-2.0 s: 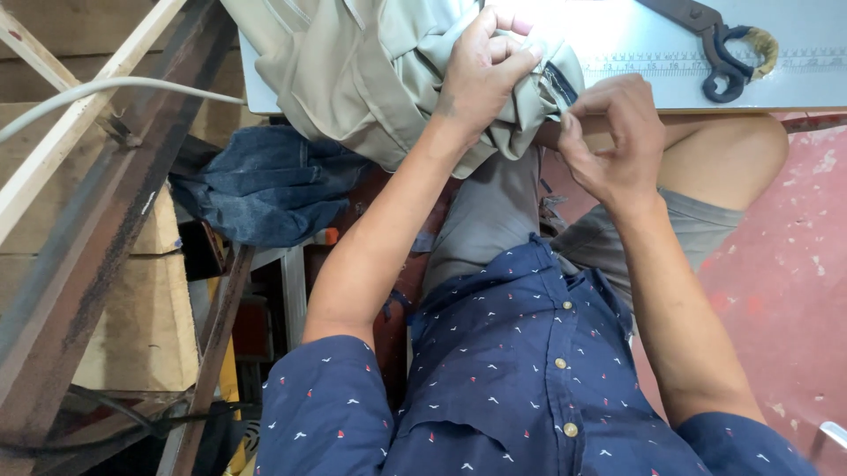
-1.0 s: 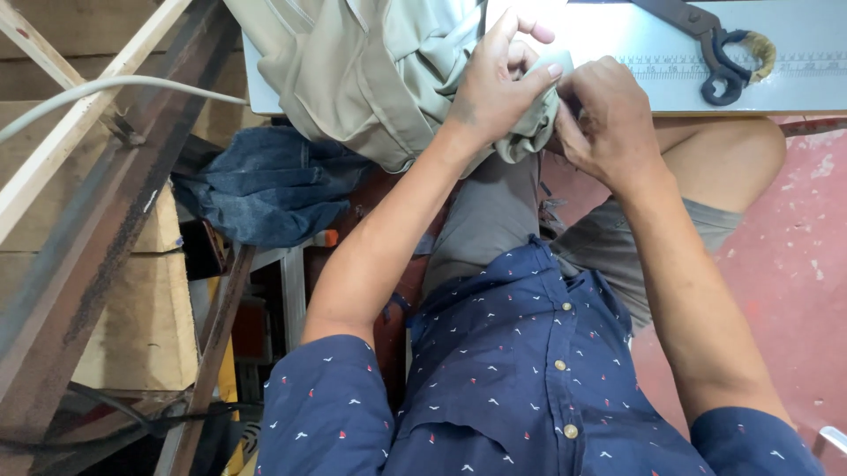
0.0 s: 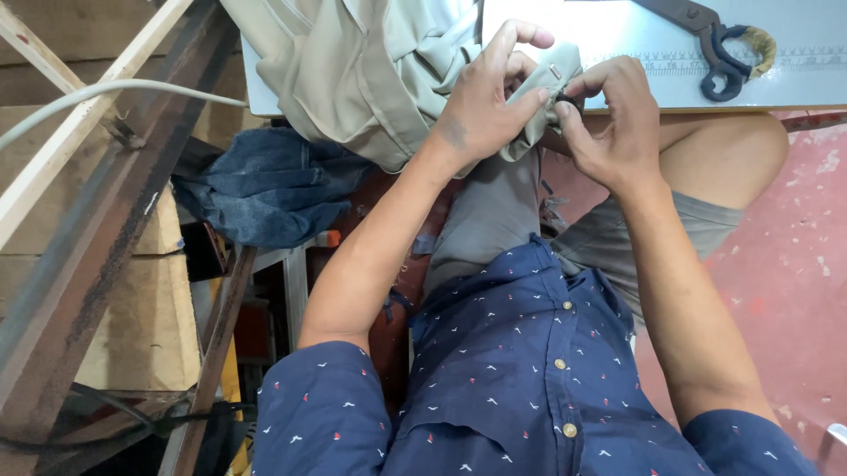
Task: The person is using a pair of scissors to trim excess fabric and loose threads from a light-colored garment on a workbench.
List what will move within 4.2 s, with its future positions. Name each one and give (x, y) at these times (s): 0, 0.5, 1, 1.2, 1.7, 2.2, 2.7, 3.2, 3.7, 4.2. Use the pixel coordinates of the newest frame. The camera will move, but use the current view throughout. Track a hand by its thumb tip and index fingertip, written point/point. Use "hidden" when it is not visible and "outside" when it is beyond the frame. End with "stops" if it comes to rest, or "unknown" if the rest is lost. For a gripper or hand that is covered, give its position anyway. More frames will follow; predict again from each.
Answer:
large dark tailor's scissors: (705, 25) (705, 25) (680, 16) (696, 36) (641, 116) (628, 122) (635, 104) (702, 29) (734, 30) (734, 30)
left hand: (544, 91)/(546, 53) (554, 92)/(556, 64) (543, 93)/(548, 61) (540, 89)/(545, 56) (535, 90)/(540, 55) (537, 93)/(544, 61) (538, 93)/(541, 61) (541, 87)/(542, 59) (549, 89)/(557, 53) (550, 72)/(536, 86)
right hand: (567, 99)/(574, 101) (577, 93)/(582, 101) (651, 19)/outside (664, 42)/(663, 35) (613, 116)/(645, 117) (602, 119)/(627, 121) (610, 95)/(606, 94) (628, 36)/(625, 20) (584, 96)/(573, 100) (565, 112)/(566, 114)

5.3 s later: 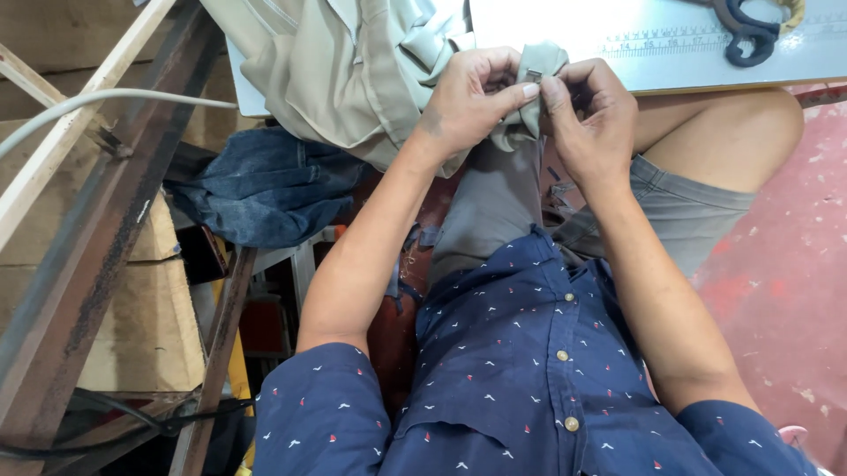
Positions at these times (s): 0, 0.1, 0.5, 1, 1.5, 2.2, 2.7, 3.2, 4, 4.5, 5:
light beige garment: (380, 69) (379, 70) (379, 71) (378, 70) (378, 69) (367, 36) (378, 38) (381, 67) (392, 63) (387, 72) (388, 73)
left hand: (539, 90)/(543, 87) (538, 87)/(538, 87) (537, 85)/(530, 91) (536, 95)/(535, 92) (533, 91)/(528, 97) (532, 88)/(537, 90) (545, 87)/(526, 69) (427, 57)/(411, 58) (549, 36)/(556, 22) (546, 39)/(554, 24) (553, 44)/(557, 45)
right hand: (548, 78)/(555, 92) (553, 78)/(555, 91) (552, 84)/(561, 92) (551, 94)/(549, 95) (550, 99)/(556, 100) (548, 97)/(555, 105) (540, 83)/(540, 88) (483, 96)/(489, 90) (565, 54)/(561, 43) (562, 44)/(555, 43) (570, 36)/(565, 43)

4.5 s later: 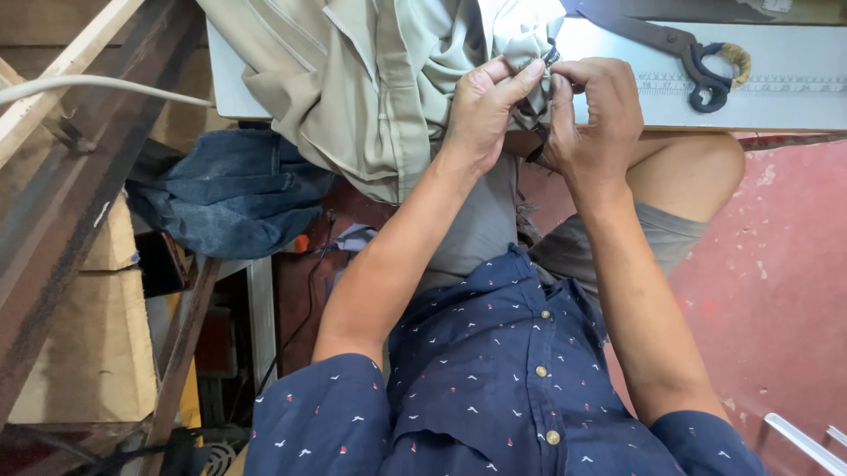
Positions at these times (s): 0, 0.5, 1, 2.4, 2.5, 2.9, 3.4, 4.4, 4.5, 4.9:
large dark tailor's scissors: (680, 44) (680, 44) (680, 44) (680, 44) (680, 44) (680, 44) (673, 36) (589, 131) stops
left hand: (542, 67)/(548, 54) (549, 73)/(551, 74) (555, 83)/(560, 75) (557, 73)/(564, 67) (557, 74)/(564, 72) (559, 79)/(560, 89) (555, 77)/(565, 67) (551, 87)/(565, 72) (551, 87)/(564, 75) (554, 92)/(564, 85)
right hand: (563, 73)/(557, 72) (566, 67)/(561, 73) (573, 72)/(568, 77) (570, 77)/(578, 74) (570, 75)/(579, 76) (576, 83)/(585, 84) (638, 42)/(669, 16) (570, 104)/(573, 106) stops

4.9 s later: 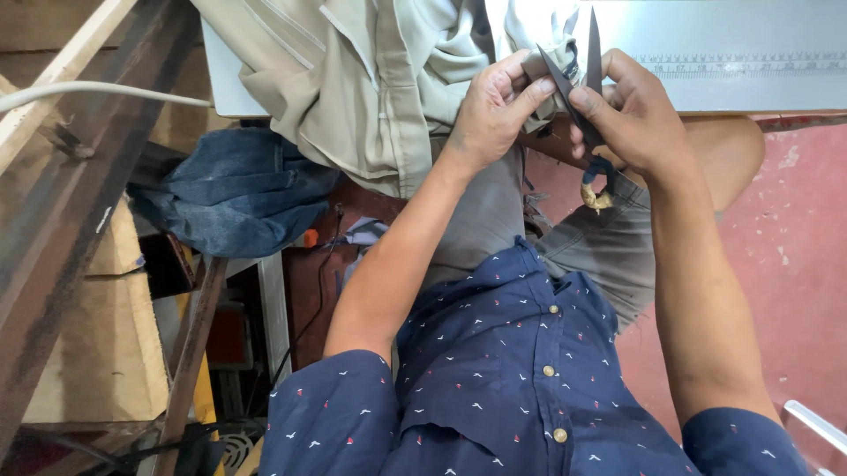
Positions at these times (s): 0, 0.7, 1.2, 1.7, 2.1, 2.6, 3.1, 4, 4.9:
large dark tailor's scissors: (590, 119) (588, 119) (623, 103) (609, 102) (589, 124) (590, 130) (588, 127) (708, 40) (732, 22)
left hand: (556, 81)/(567, 74) (556, 84)/(567, 79) (555, 88)/(559, 91) (558, 85)/(567, 83) (558, 84)/(560, 89) (553, 88)/(568, 79) (554, 89)/(568, 79) (565, 75)/(570, 78) (467, 44)/(454, 56)
right hand: (571, 88)/(577, 92) (571, 90)/(579, 96) (579, 101)/(601, 90) (581, 81)/(587, 89) (579, 104)/(594, 114) (567, 104)/(589, 109) (565, 95)/(583, 100) (657, 8)/outside (636, 72)/(629, 67)

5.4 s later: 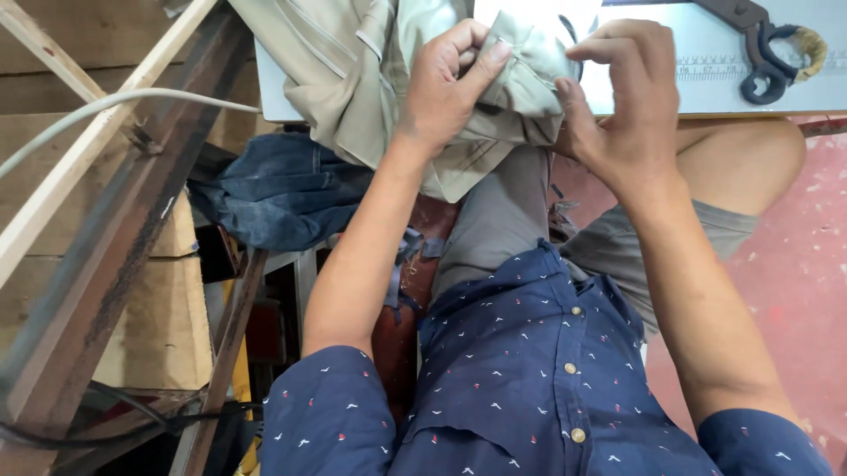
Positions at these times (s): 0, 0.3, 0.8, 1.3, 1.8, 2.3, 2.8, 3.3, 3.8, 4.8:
large dark tailor's scissors: (749, 21) (749, 21) (749, 21) (749, 21) (745, 15) (680, 108) (659, 129) (653, 131) (630, 148) (735, 46)
left hand: (504, 45)/(493, 70) (514, 43)/(494, 79) (533, 47)/(508, 87) (540, 40)/(493, 70) (552, 91)/(541, 86) (537, 97)/(532, 102) (537, 95)/(533, 100) (543, 85)/(544, 92) (542, 84)/(540, 89) (524, 76)/(500, 48)
right hand: (562, 72)/(577, 56) (543, 64)/(547, 61) (573, 61)/(574, 74) (585, 71)/(585, 70) (687, 20)/outside (646, 93)/(653, 91) (615, 118)/(641, 124) (619, 117)/(638, 126) (587, 134)/(620, 145) (617, 63)/(598, 75)

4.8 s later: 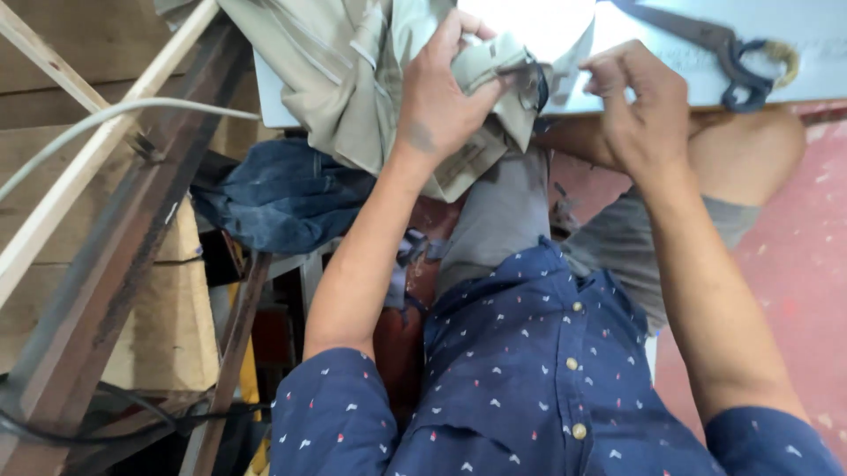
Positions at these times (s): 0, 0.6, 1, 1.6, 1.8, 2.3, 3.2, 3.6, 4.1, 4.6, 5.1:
light beige garment: (404, 77) (399, 72) (411, 62) (384, 63) (384, 67) (383, 61) (390, 64) (389, 68) (382, 65) (381, 73) (386, 75)
right hand: (603, 58)/(586, 71) (547, 55)/(556, 59) (584, 12)/(594, 31) outside/(560, 18) outside/(555, 11) outside (561, 76)/(565, 79) (566, 104)/(565, 101) (548, 124)/(546, 129) (494, 129)/(483, 119) (533, 100)/(526, 96)

